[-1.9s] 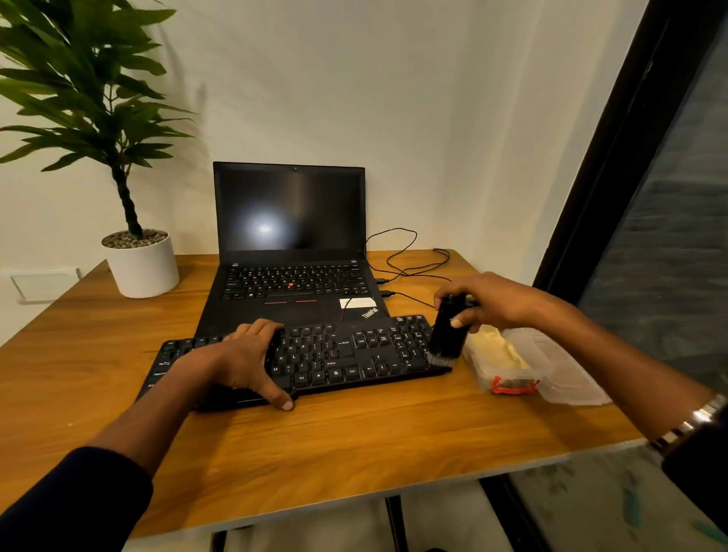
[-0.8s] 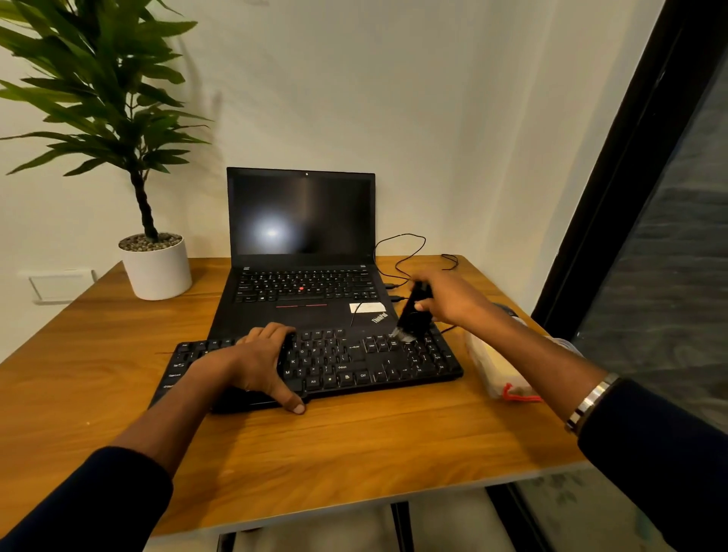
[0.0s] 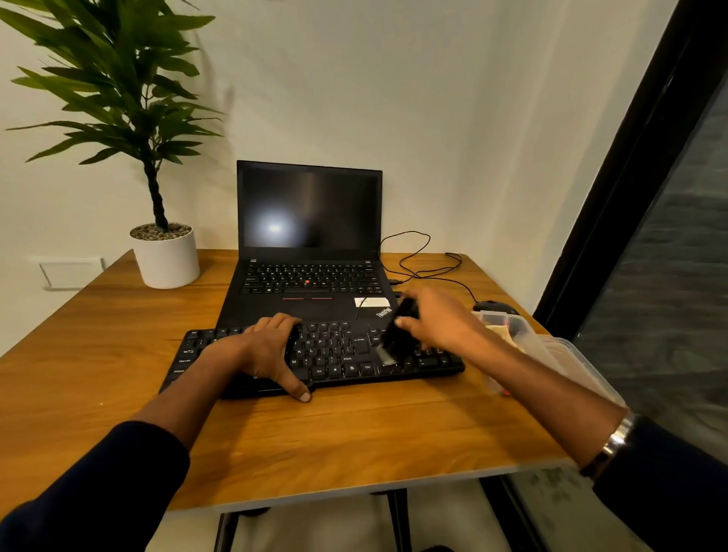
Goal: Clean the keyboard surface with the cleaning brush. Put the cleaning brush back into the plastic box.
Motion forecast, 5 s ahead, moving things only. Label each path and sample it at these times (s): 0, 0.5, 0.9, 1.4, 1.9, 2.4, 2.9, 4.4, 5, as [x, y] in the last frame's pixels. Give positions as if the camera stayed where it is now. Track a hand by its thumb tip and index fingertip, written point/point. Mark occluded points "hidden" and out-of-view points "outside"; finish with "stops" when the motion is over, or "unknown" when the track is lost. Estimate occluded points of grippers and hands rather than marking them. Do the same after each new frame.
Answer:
black cleaning brush: [399, 331] [389, 335] [322, 333] [390, 330] [234, 332] [335, 330] [359, 360] [438, 375] [447, 371]
left hand: [308, 397]/[302, 320] [307, 399]/[302, 320] [308, 398]/[303, 322] [262, 405]/[250, 319] [238, 409]/[216, 321] [240, 411]/[222, 324] [327, 398]/[319, 347] [421, 358]/[419, 343] [429, 359]/[425, 347]
right hand: [398, 319]/[399, 296] [378, 324]/[382, 310] [318, 319]/[322, 300] [380, 317]/[387, 308] [229, 318]/[235, 298] [335, 320]/[344, 303] [357, 369]/[355, 342] [433, 356]/[420, 346] [433, 381]/[455, 351]

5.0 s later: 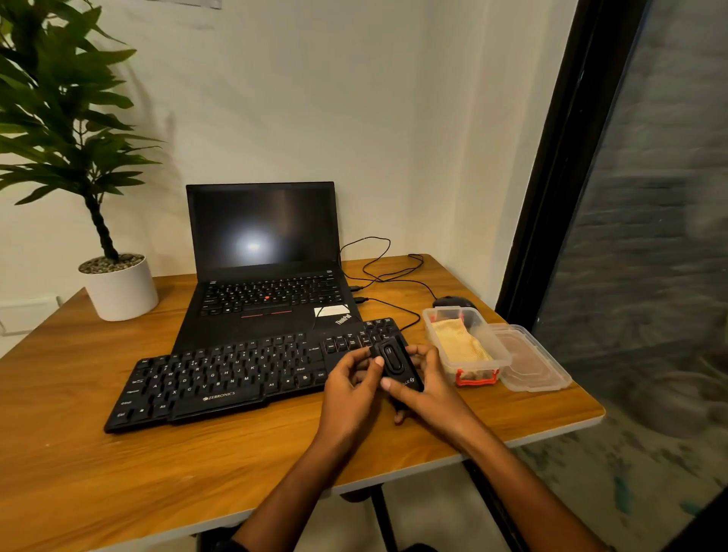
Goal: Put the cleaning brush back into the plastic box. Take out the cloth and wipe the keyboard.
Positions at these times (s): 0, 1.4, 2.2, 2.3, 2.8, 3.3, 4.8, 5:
black cleaning brush: [397, 369] [434, 401] [432, 392] stops
pale yellow cloth: [460, 343] [460, 343] [452, 339] [452, 339] [455, 330] [397, 299] [211, 348] [210, 345]
left hand: [379, 359]/[376, 348] [405, 373]/[408, 364] [447, 339]/[447, 336] [448, 339]/[447, 336] [443, 336]/[442, 331] [391, 314]/[390, 305] [143, 437]/[133, 343] [144, 433]/[131, 341]
right hand: [382, 380]/[404, 349] [436, 367]/[449, 362] [449, 329]/[455, 325] [454, 330]/[458, 323] [450, 311]/[456, 313] [385, 269]/[388, 261] [135, 359]/[130, 357] [143, 367]/[130, 370]

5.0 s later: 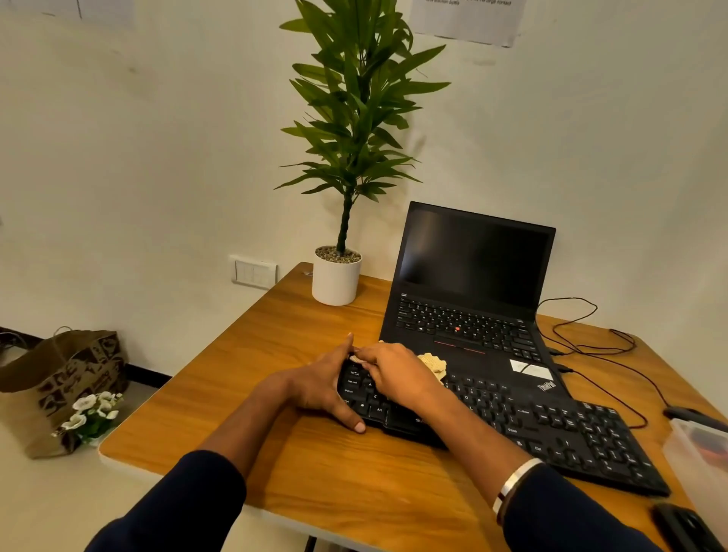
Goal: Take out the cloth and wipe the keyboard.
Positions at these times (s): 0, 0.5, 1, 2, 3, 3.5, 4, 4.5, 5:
pale yellow cloth: [422, 365] [439, 369] [457, 372] [479, 383] [437, 372] [440, 376] [397, 371] [497, 382] [389, 375]
right hand: [362, 363]/[349, 360] [408, 368]/[385, 363] [442, 381]/[426, 380] [460, 388]/[440, 386] [431, 387]/[402, 365] [460, 396]/[423, 374] [401, 388]/[362, 367] [528, 404]/[488, 376] [360, 395]/[340, 370]

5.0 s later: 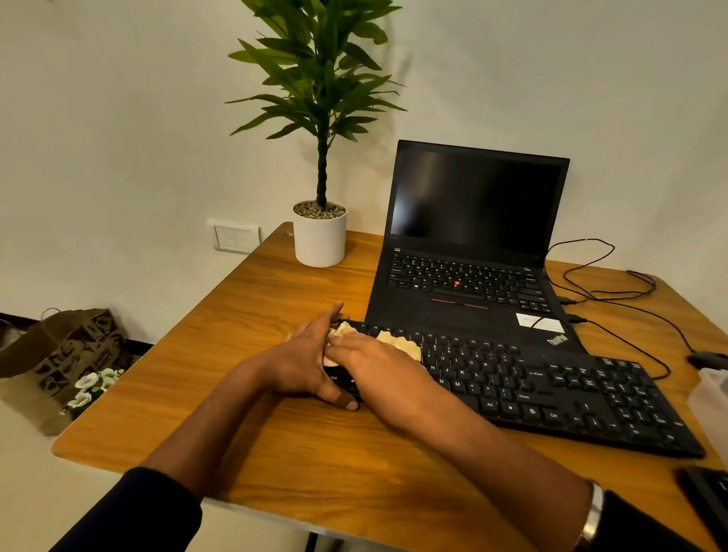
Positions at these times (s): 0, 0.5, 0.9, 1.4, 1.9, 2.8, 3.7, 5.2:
pale yellow cloth: [375, 345] [462, 362] [398, 352] [547, 365] [425, 380] [382, 366] [486, 376] [554, 371]
right hand: [344, 369]/[321, 342] [498, 379]/[446, 355] [397, 370]/[355, 347] [574, 398]/[523, 352] [375, 395]/[368, 344] [371, 390]/[332, 366] [512, 404]/[463, 361] [569, 395]/[527, 350]

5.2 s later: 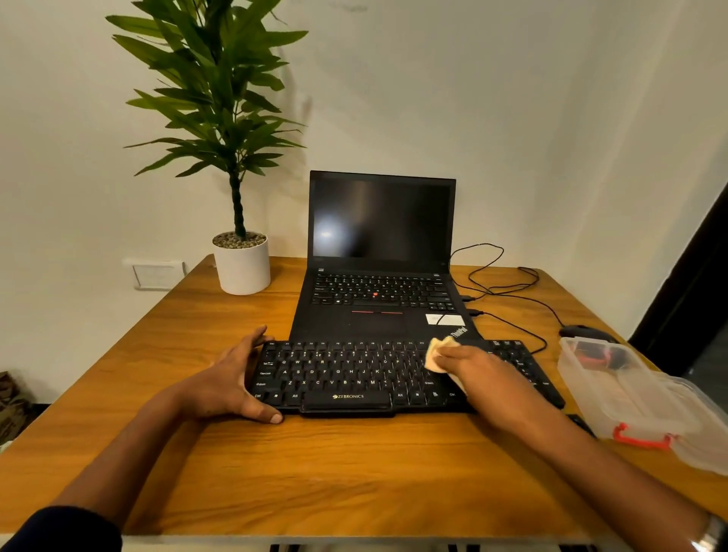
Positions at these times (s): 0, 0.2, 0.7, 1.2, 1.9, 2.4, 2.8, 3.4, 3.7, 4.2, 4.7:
pale yellow cloth: [448, 357] [488, 360] [481, 353] [493, 365] [497, 379] [466, 378] [507, 364] [484, 343] [522, 357] [485, 373] [514, 385]
right hand: [461, 376]/[426, 343] [502, 374]/[475, 350] [466, 368]/[433, 340] [482, 381]/[466, 355] [504, 398]/[483, 384] [482, 404]/[439, 371] [525, 372]/[509, 359] [494, 357]/[472, 336] [534, 364]/[524, 352] [495, 392]/[481, 376] [531, 400]/[524, 374]

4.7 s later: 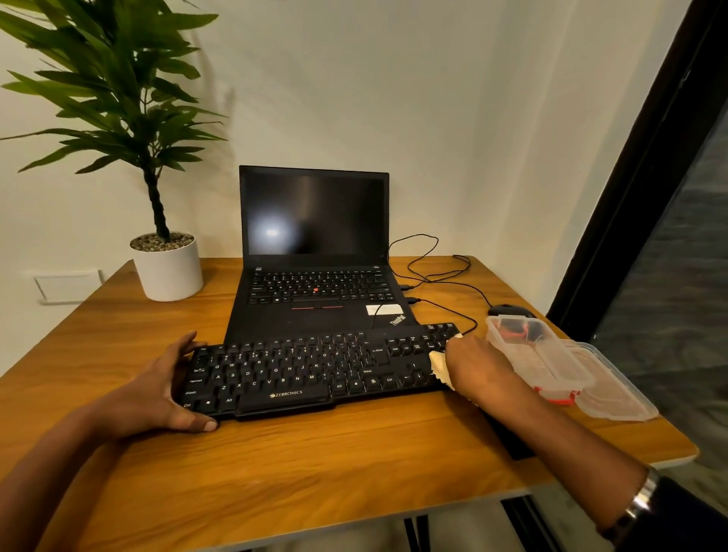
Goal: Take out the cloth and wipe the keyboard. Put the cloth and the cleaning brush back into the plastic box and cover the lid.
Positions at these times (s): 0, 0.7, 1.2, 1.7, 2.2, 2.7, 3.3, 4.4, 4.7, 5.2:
pale yellow cloth: [446, 364] [404, 369] [325, 377] [294, 348] [400, 323] [513, 332] [537, 348] [522, 352] [523, 354] [529, 361]
left hand: [207, 432]/[203, 331] [211, 430]/[201, 330] [213, 429]/[198, 330] [215, 429]/[203, 331] [364, 292]/[373, 306] [500, 319]/[493, 303] [516, 345]/[516, 329] [520, 373]/[504, 351] [521, 373]/[506, 347] [506, 346]/[501, 325]
right hand: [460, 376]/[454, 353] [392, 387]/[378, 367] [295, 405]/[281, 378] [312, 321]/[293, 314] [415, 311]/[410, 292] [524, 312]/[523, 303] [546, 330]/[545, 336] [525, 361]/[535, 353] [543, 374]/[528, 347] [520, 355]/[510, 339]

